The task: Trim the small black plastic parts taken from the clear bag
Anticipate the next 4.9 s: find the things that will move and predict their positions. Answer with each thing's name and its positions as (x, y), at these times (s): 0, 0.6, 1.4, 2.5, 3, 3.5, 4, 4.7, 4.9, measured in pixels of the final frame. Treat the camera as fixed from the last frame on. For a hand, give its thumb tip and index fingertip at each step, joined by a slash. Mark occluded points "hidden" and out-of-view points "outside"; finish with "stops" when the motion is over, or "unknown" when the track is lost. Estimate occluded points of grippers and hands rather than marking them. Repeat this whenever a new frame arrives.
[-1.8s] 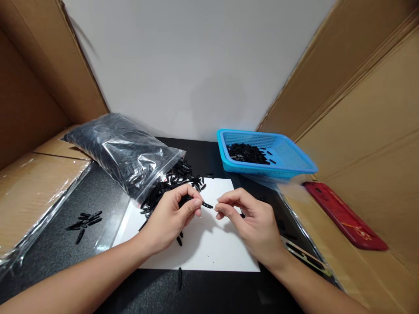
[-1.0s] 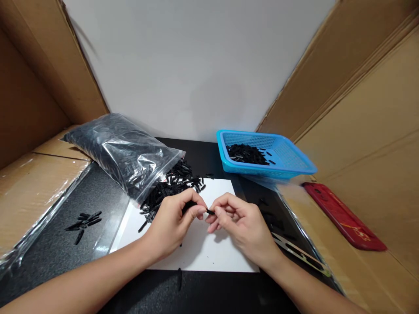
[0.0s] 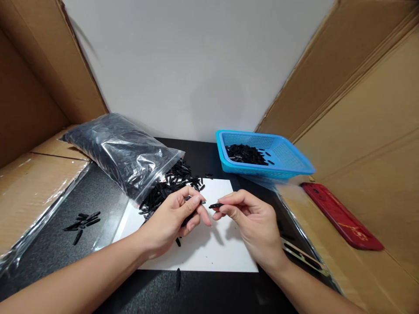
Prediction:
small black plastic part: hidden hidden hidden (209, 207) (211, 205) (217, 204) (234, 206) hidden hidden
left hand: (205, 192)/(201, 206) (210, 198)/(204, 206) (204, 193)/(204, 199) (210, 202)/(201, 209) (203, 199)/(204, 205) (214, 206)/(211, 216) (204, 204)/(215, 197) (207, 205)/(210, 190) (209, 206)/(212, 198)
right hand: (218, 203)/(221, 205) (222, 194)/(224, 199) (215, 200)/(214, 204) (210, 210)/(205, 208) (214, 200)/(214, 208) (220, 195)/(226, 208) (231, 186)/(231, 203) (211, 208)/(205, 204) (211, 207)/(207, 209)

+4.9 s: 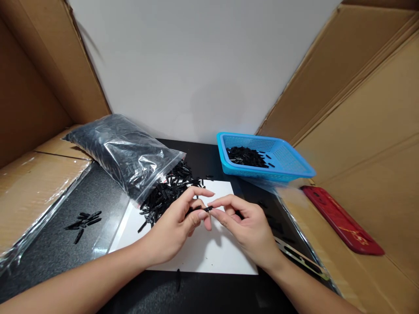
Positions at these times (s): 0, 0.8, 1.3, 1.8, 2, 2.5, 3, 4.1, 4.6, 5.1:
small black plastic part: (208, 208) (210, 212) (210, 209) (211, 204) (213, 202) (211, 202) hidden hidden hidden hidden
left hand: (210, 207)/(213, 200) (213, 211)/(206, 213) (209, 207)/(205, 209) (202, 216)/(202, 202) (205, 208)/(206, 201) (208, 199)/(201, 205) (212, 205)/(200, 211) (211, 203)/(207, 206) (212, 203)/(207, 216) (209, 200)/(209, 217)
right hand: (212, 208)/(208, 210) (216, 210)/(216, 219) (220, 200)/(213, 199) (216, 205)/(209, 204) (217, 204)/(211, 202) (216, 203)/(214, 204) (217, 202)/(220, 206) (216, 202)/(211, 204) (213, 210)/(207, 208) (216, 203)/(209, 205)

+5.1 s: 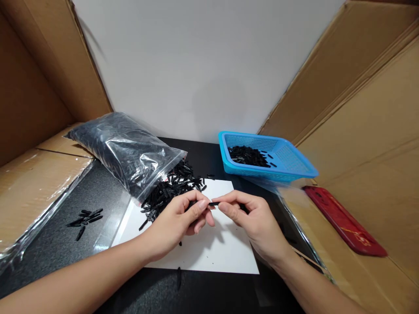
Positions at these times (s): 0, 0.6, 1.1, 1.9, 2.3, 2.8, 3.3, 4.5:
small black plastic part: hidden (209, 210) (210, 209) (217, 206) hidden hidden hidden hidden
left hand: (211, 198)/(210, 216) (215, 208)/(207, 210) (215, 212)/(210, 209) (212, 199)/(209, 201) (213, 214)/(199, 208) (207, 193)/(204, 205) (212, 198)/(205, 203) (215, 206)/(216, 211)
right hand: (217, 202)/(210, 204) (226, 200)/(223, 199) (219, 209)/(210, 207) (220, 202)/(220, 204) (212, 206)/(213, 212) (219, 205)/(211, 205) (222, 199)/(219, 202) (215, 209)/(208, 207)

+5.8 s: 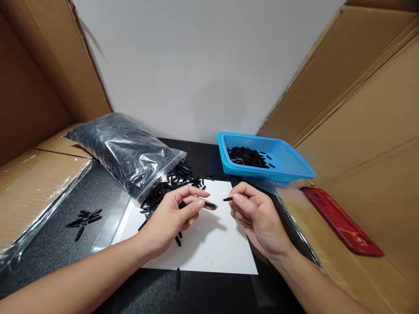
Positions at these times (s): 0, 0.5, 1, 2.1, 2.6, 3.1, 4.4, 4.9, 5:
small black plastic part: (210, 205) (210, 206) (234, 217) hidden hidden hidden hidden hidden hidden
left hand: (210, 199)/(209, 198) (210, 198)/(206, 207) (198, 185)/(207, 195) (214, 206)/(208, 216) (212, 203)/(207, 214) (213, 203)/(206, 216) (201, 189)/(208, 186) (213, 201)/(213, 217) (213, 201)/(212, 218)
right hand: (231, 194)/(231, 202) (216, 206)/(217, 203) (233, 215)/(235, 222) (214, 201)/(213, 210) (214, 204)/(210, 210) (215, 206)/(211, 210) (199, 221)/(193, 227) (218, 204)/(212, 204) (219, 206)/(213, 205)

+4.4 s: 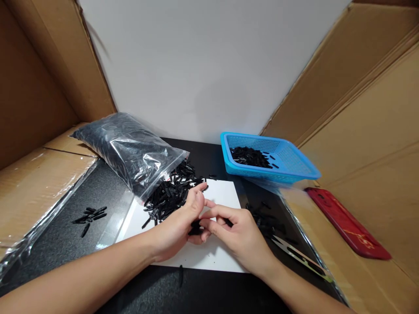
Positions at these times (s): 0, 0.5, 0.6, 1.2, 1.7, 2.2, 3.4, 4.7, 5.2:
left hand: (204, 187)/(211, 185) (217, 200)/(217, 215) (216, 199)/(215, 216) (215, 198)/(209, 206) (217, 201)/(209, 210) (212, 198)/(210, 216) (211, 200)/(202, 204) (217, 200)/(208, 209) (214, 199)/(208, 211)
right hand: (202, 219)/(196, 224) (222, 203)/(216, 202) (222, 204)/(216, 203) (223, 204)/(218, 204) (223, 206)/(219, 206) (224, 207)/(221, 207) (222, 203)/(220, 209) (221, 204)/(220, 210) (218, 200)/(220, 209)

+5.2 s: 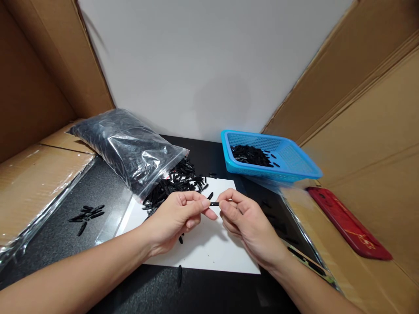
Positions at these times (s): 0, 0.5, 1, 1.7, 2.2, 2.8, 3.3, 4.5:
small black plastic part: hidden hidden hidden (214, 204) (216, 202) (223, 205) (229, 207) hidden
handful of black plastic parts: hidden hidden hidden (246, 211) (247, 211) (243, 212) (247, 205) (263, 204)
left hand: (214, 199)/(207, 211) (221, 205)/(218, 217) (200, 184)/(205, 181) (212, 194)/(213, 214) (215, 200)/(208, 210) (213, 220)/(212, 178) (215, 213)/(210, 181) (212, 208)/(215, 196)
right hand: (218, 199)/(219, 209) (220, 196)/(218, 215) (201, 216)/(194, 226) (218, 201)/(214, 205) (218, 202)/(213, 200) (230, 188)/(236, 208) (235, 203)/(228, 204) (236, 199)/(229, 202)

